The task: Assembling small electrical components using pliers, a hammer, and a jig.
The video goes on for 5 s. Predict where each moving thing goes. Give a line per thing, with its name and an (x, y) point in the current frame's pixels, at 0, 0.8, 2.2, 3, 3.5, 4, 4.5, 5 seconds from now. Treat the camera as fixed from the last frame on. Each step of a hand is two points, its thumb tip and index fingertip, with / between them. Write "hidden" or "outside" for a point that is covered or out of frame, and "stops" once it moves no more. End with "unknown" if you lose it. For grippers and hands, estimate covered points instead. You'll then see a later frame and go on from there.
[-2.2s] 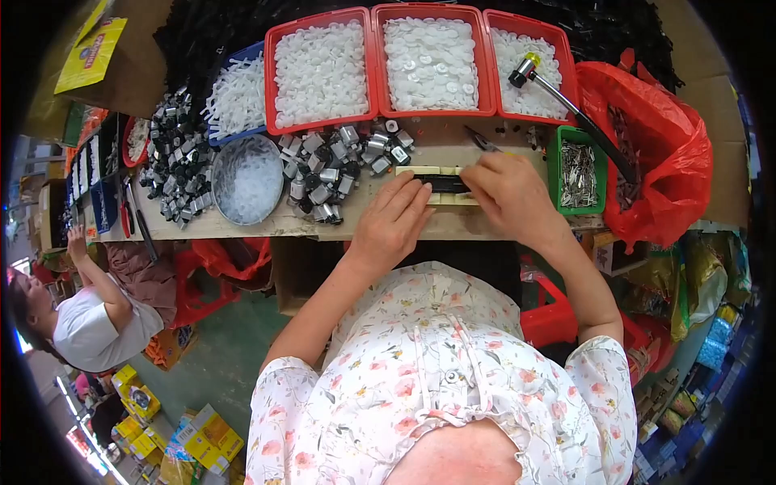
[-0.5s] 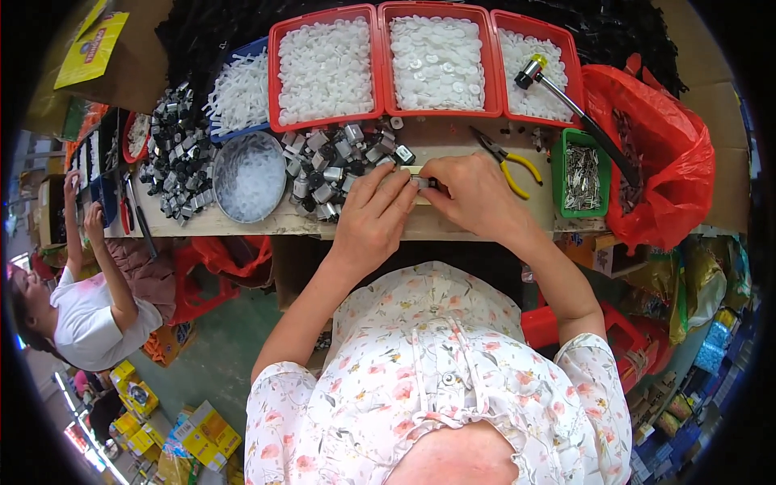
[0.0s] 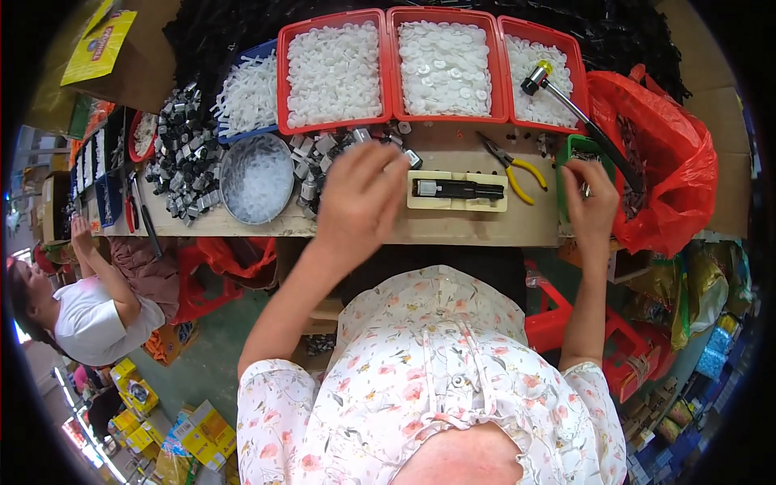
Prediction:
small white gear with axle: hidden hidden (466, 169) (451, 192) (441, 188) stops
left hand: (399, 185)/(403, 157) (361, 69)/(366, 64) (456, 172)/(454, 165) (448, 207)/(445, 177) (434, 215)/(442, 193) (439, 215)/(442, 193) (448, 121)/(451, 114) (457, 97)/(459, 89)
right hand: (567, 170)/(569, 164) (582, 183)/(587, 180) (469, 178)/(475, 172) (462, 192)/(463, 184) (456, 190)/(457, 181) (463, 186)/(462, 177) (587, 178)/(589, 171) (591, 170)/(594, 170)

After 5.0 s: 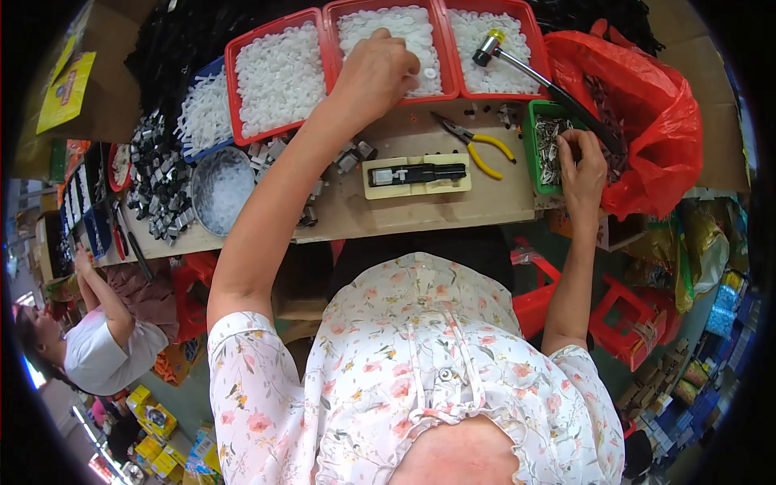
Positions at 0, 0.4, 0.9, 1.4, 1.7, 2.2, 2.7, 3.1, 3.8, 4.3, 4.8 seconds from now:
flat white gear with axle: hidden hidden (438, 136) (443, 144) (442, 158) (415, 174) (404, 174) (410, 173) hidden hidden hidden
left hand: (410, 81)/(410, 73) (417, 72)/(410, 70) (433, 129)/(430, 131) (437, 151)/(434, 141) (440, 171)/(434, 154) (403, 195)/(397, 171) (403, 198)/(401, 182) (400, 193)/(399, 180) (481, 84)/(486, 82) (499, 77)/(498, 75) (455, 141)/(455, 130)
right hand: (563, 137)/(567, 136) (562, 137)/(564, 138) (454, 136)/(460, 133) (452, 153)/(457, 143) (452, 163)/(455, 152) (431, 178)/(429, 169) (422, 179)/(423, 172) (432, 174)/(443, 154) (558, 145)/(562, 139) (560, 146)/(563, 139) (481, 150)/(481, 138)

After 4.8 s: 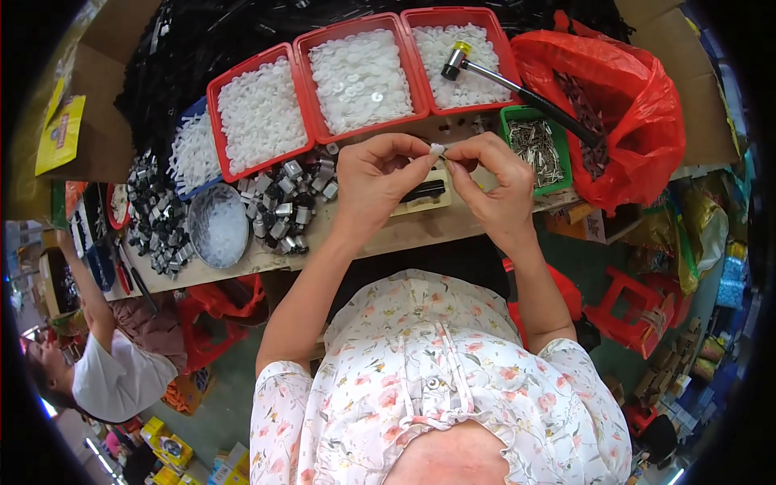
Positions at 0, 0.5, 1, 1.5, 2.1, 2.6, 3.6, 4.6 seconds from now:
thick white gear with axle: (436, 150) (431, 158) (435, 170) (414, 186) (409, 193) (393, 195) hidden (396, 194)
left hand: (428, 159)/(427, 148) (418, 165)/(419, 157) (430, 187)/(429, 173) (423, 204)/(415, 177) (418, 212)/(410, 184) (395, 222)/(394, 203) (393, 222)/(395, 202) (206, 176)/(197, 163)
right hand: (453, 165)/(453, 153) (435, 171)/(439, 155) (442, 172)/(443, 163) (426, 191)/(426, 179) (421, 198)/(424, 190) (412, 198)/(409, 187) (531, 120)/(526, 106) (617, 112)/(614, 104)

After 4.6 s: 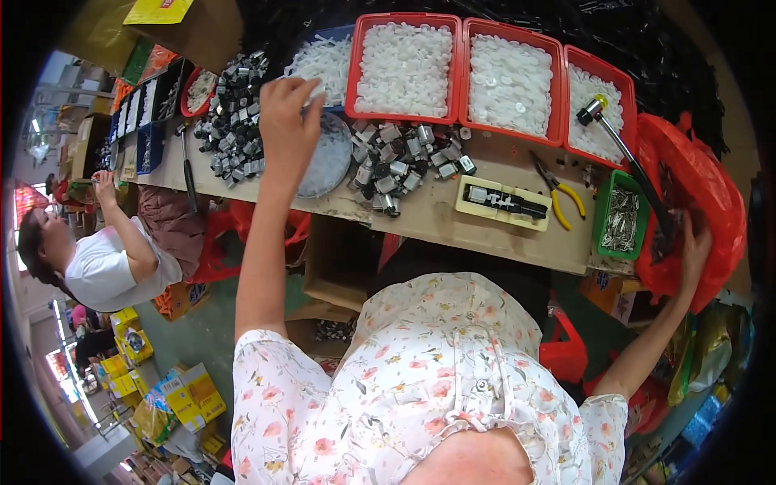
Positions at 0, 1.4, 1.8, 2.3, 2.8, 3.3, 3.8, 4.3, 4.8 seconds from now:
gray slider piece: hidden (667, 230) (658, 227) (578, 228) (559, 223) (572, 214) (499, 212) (519, 212) (507, 204)
white plastic linkage with gear: hidden hidden hidden hidden (353, 78) (316, 162) (419, 175) (501, 195) (497, 197)
left hand: (322, 98)/(319, 82) (402, 83)/(405, 63) (411, 92)/(414, 77) (411, 77)/(406, 70) (366, 86)/(366, 69) (316, 163)/(311, 156) (404, 178)/(402, 161) (482, 198)/(480, 182) (485, 199)/(484, 188)
right hand: (689, 214)/(689, 206) (679, 233)/(680, 224) (669, 230)/(671, 220) (586, 231)/(586, 219) (553, 228)/(560, 213) (568, 221)/(573, 206) (501, 227)/(504, 204) (520, 227)/(526, 211) (519, 220)/(519, 203)

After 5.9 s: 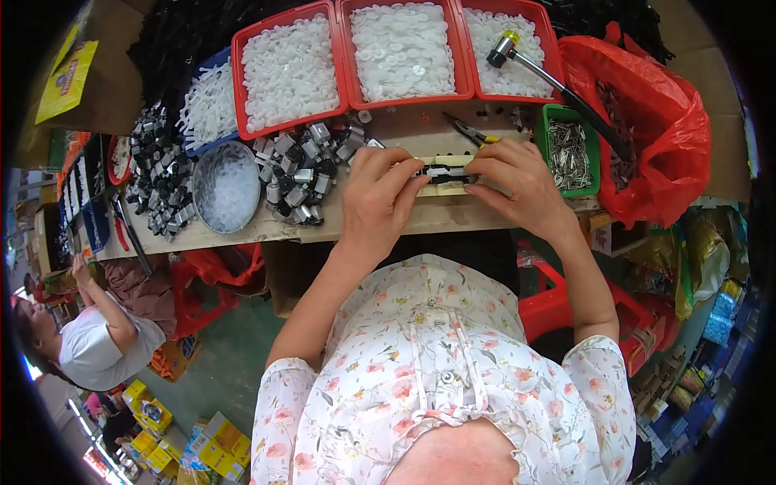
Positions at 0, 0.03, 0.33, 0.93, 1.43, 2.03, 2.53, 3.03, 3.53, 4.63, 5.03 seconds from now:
black plastic housing cover: hidden hidden hidden hidden hidden outside (484, 50) (463, 102) (444, 165) (444, 174) (436, 168)
left hand: (419, 178)/(416, 162) (420, 178)/(418, 163) (435, 177)/(438, 164) (434, 185)/(440, 171) (434, 182)/(436, 169) (415, 173)/(416, 158) (404, 129)/(398, 109) (382, 101)/(396, 87) (398, 144)/(406, 144) (434, 194)/(432, 173) (421, 194)/(430, 170)
right hand: (476, 190)/(475, 170) (475, 190)/(473, 170) (469, 188)/(468, 169) (482, 175)/(480, 148) (566, 11)/outside outside (511, 46)/(506, 18) (508, 105)/(494, 75) (466, 181)/(469, 148) (448, 184)/(442, 158) (544, 78)/(544, 63)

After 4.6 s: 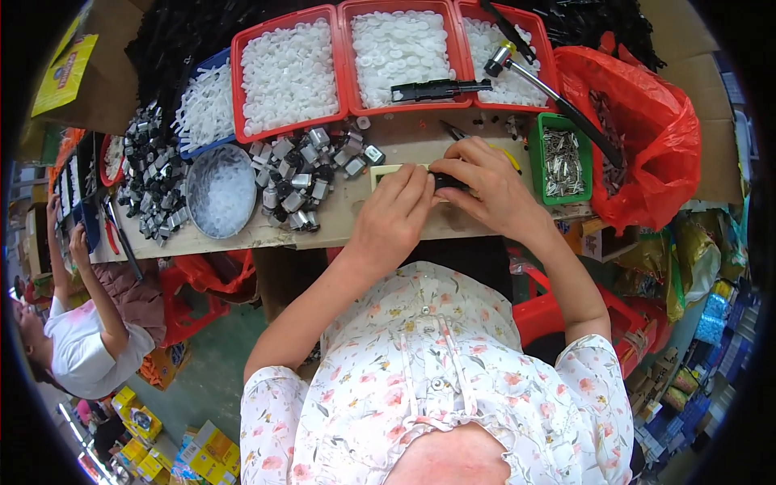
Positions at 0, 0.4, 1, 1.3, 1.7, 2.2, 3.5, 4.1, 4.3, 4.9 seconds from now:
soft-faced hammer: (558, 98) (557, 94) (533, 200) (505, 208) (470, 200) (490, 189) (558, 93) stops
yellow-handled pliers: (500, 152) (500, 152) (500, 152) (500, 152) (500, 152) (500, 152) hidden (488, 154) (496, 162) (507, 183)
black plastic housing cover: (441, 181) (434, 176) (434, 176) (434, 176) (434, 176) (434, 176) (434, 176) (429, 178) (460, 161) (386, 139)
left hand: (432, 201)/(430, 179) (418, 201)/(428, 177) (419, 197)/(428, 174) (425, 201)/(432, 176) (436, 225)/(438, 186) (415, 227)/(420, 193) (439, 211)/(442, 180) (437, 197)/(451, 164) (446, 178)/(456, 148) (438, 130)/(413, 150)
right hand: (445, 191)/(440, 165) (540, 88)/(539, 73) (525, 201)/(521, 170) (496, 201)/(492, 180) (461, 193)/(448, 168) (477, 178)/(470, 149) (538, 77)/(544, 70) (494, 177)/(495, 158) (506, 177)/(506, 162) (518, 201)/(524, 194)

